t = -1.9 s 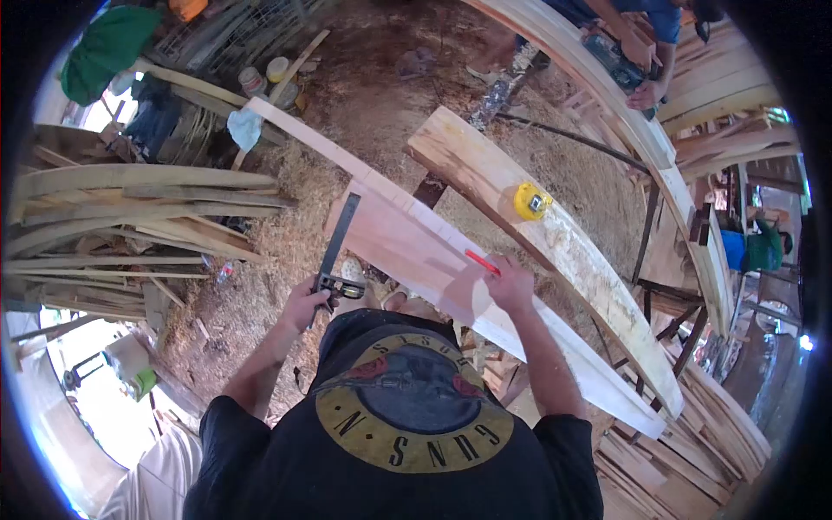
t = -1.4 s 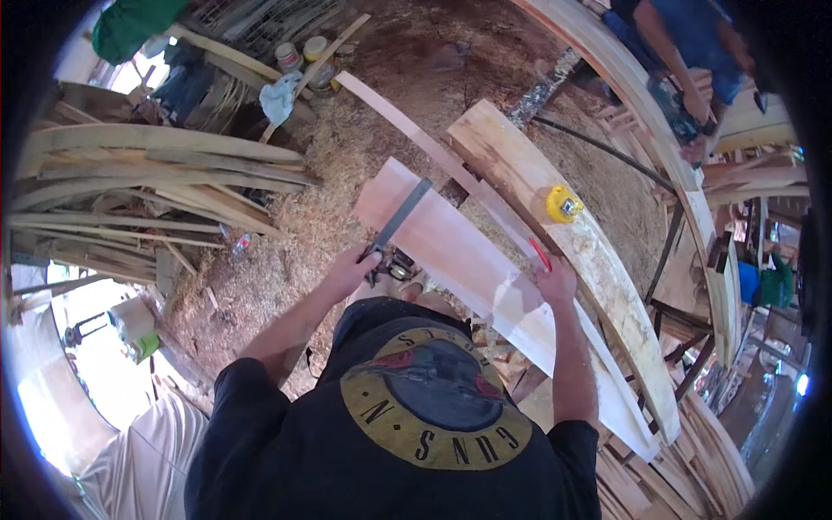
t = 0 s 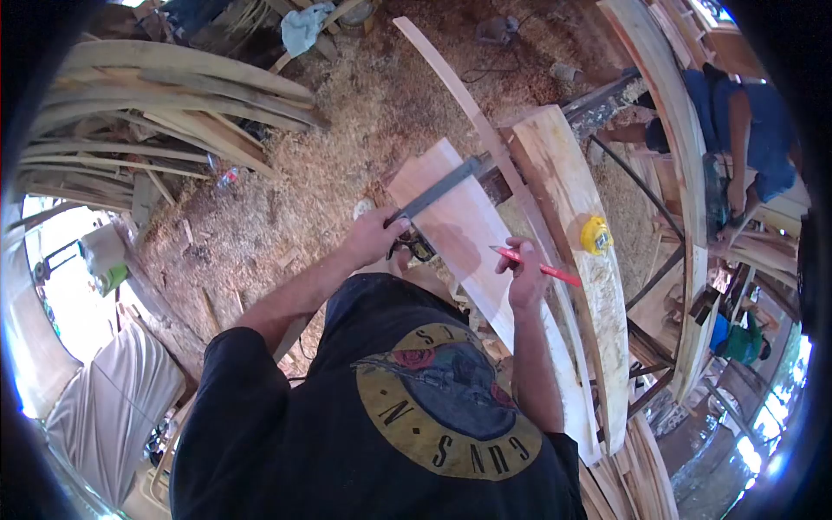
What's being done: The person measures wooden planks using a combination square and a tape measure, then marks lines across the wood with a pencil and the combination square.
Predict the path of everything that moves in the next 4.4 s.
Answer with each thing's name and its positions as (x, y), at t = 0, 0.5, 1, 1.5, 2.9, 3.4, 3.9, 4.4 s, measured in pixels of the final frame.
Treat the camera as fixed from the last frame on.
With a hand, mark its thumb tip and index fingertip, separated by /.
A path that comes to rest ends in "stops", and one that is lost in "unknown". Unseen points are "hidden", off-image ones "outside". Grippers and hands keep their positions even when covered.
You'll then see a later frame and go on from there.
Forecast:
red carpenter pencil: (537, 266) (516, 248) (515, 243) (452, 204) (508, 153) (498, 154) (477, 165) (450, 178)
right hand: (527, 243)/(509, 241) (502, 228)/(485, 225) (495, 224)/(487, 221) (422, 209)/(424, 202) (478, 157)/(479, 157) (471, 159)/(475, 157) (449, 175)/(455, 174) (422, 192)/(428, 191)

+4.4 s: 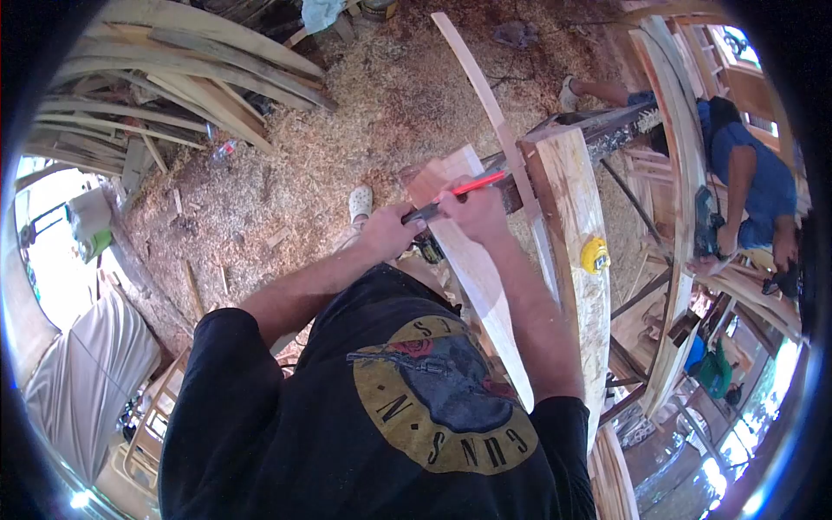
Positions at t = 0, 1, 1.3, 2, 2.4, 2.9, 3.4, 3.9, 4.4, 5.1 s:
metal combination square: (424, 214) (421, 216) (433, 210) (395, 227) (416, 231) (426, 221) stops
red carpenter pencil: (471, 186) (463, 191) (551, 161) (424, 259) (435, 236) (446, 235) stops
left hand: (421, 224)/(414, 226) (419, 225)/(412, 224) (419, 225)/(412, 224) (394, 239)/(398, 232) (398, 213)/(410, 223) (425, 228)/(413, 205) (420, 222)/(410, 203) stops
right hand: (442, 196)/(447, 195) (436, 200)/(440, 195) (526, 153)/(529, 154) (430, 266)/(431, 237) (429, 246)/(430, 230) (428, 234)/(433, 222) (427, 229)/(431, 216) stops

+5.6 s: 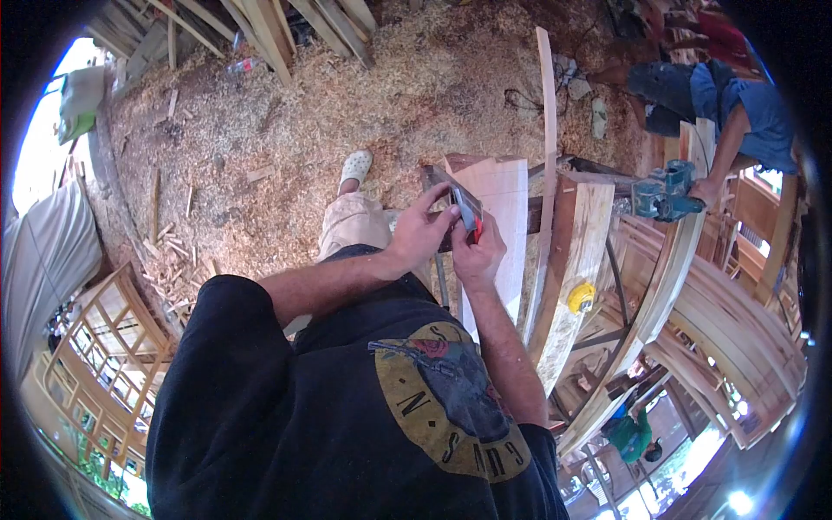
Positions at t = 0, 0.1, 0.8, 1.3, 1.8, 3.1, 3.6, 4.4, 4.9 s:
metal combination square: (462, 208) (462, 208) (464, 209) (464, 210) (462, 203) (462, 201) (462, 203) (456, 219) (395, 197)
red carpenter pencil: (477, 229) (477, 229) (478, 231) (485, 226) (496, 137) (409, 132) (430, 153) (545, 264) (521, 294)
left hand: (456, 210)/(449, 187) (454, 210)/(448, 188) (455, 211)/(447, 189) (454, 210)/(448, 190) (457, 210)/(449, 189) (459, 211)/(448, 192) (457, 211)/(448, 190) (471, 189)/(471, 198) (389, 201)/(394, 194)
right hand: (461, 221)/(470, 209) (461, 221)/(470, 209) (462, 221)/(470, 210) (470, 229)/(474, 212) (474, 142)/(478, 151) (410, 153)/(427, 150) (431, 162)/(443, 160) (532, 261)/(523, 259) (504, 298)/(499, 289)

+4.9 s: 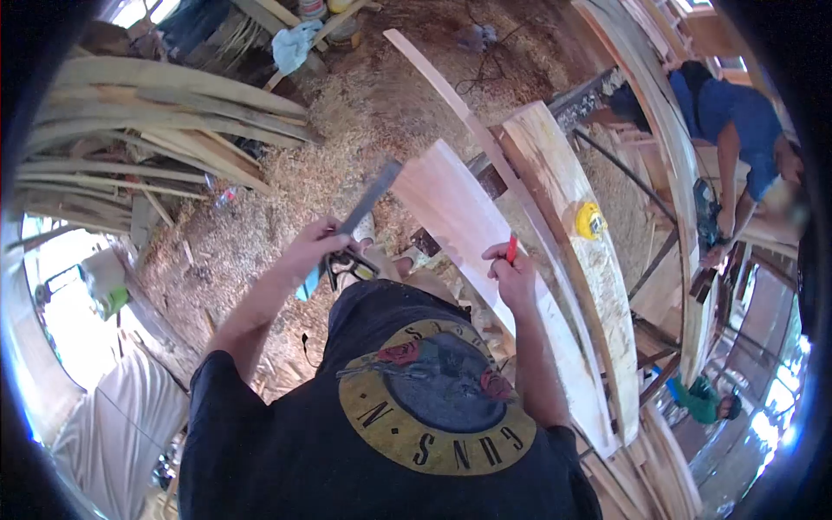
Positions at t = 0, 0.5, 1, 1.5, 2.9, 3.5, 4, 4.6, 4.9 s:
metal combination square: (350, 234) (404, 220) (408, 220) (409, 221) (407, 222) (409, 221) (415, 217) stops
red carpenter pencil: (511, 251) (494, 233) (502, 221) (502, 221) (504, 221) (503, 221) (475, 166) stops
left hand: (345, 240)/(350, 232) (402, 216)/(403, 218) stops
right hand: (498, 263)/(488, 257) (491, 245)/(488, 242) (495, 239)/(488, 239) (495, 238)/(488, 239) (495, 236)/(487, 236) (492, 237)/(486, 234) (471, 171)/(475, 170) (470, 172)/(469, 166) (470, 171)/(468, 165)

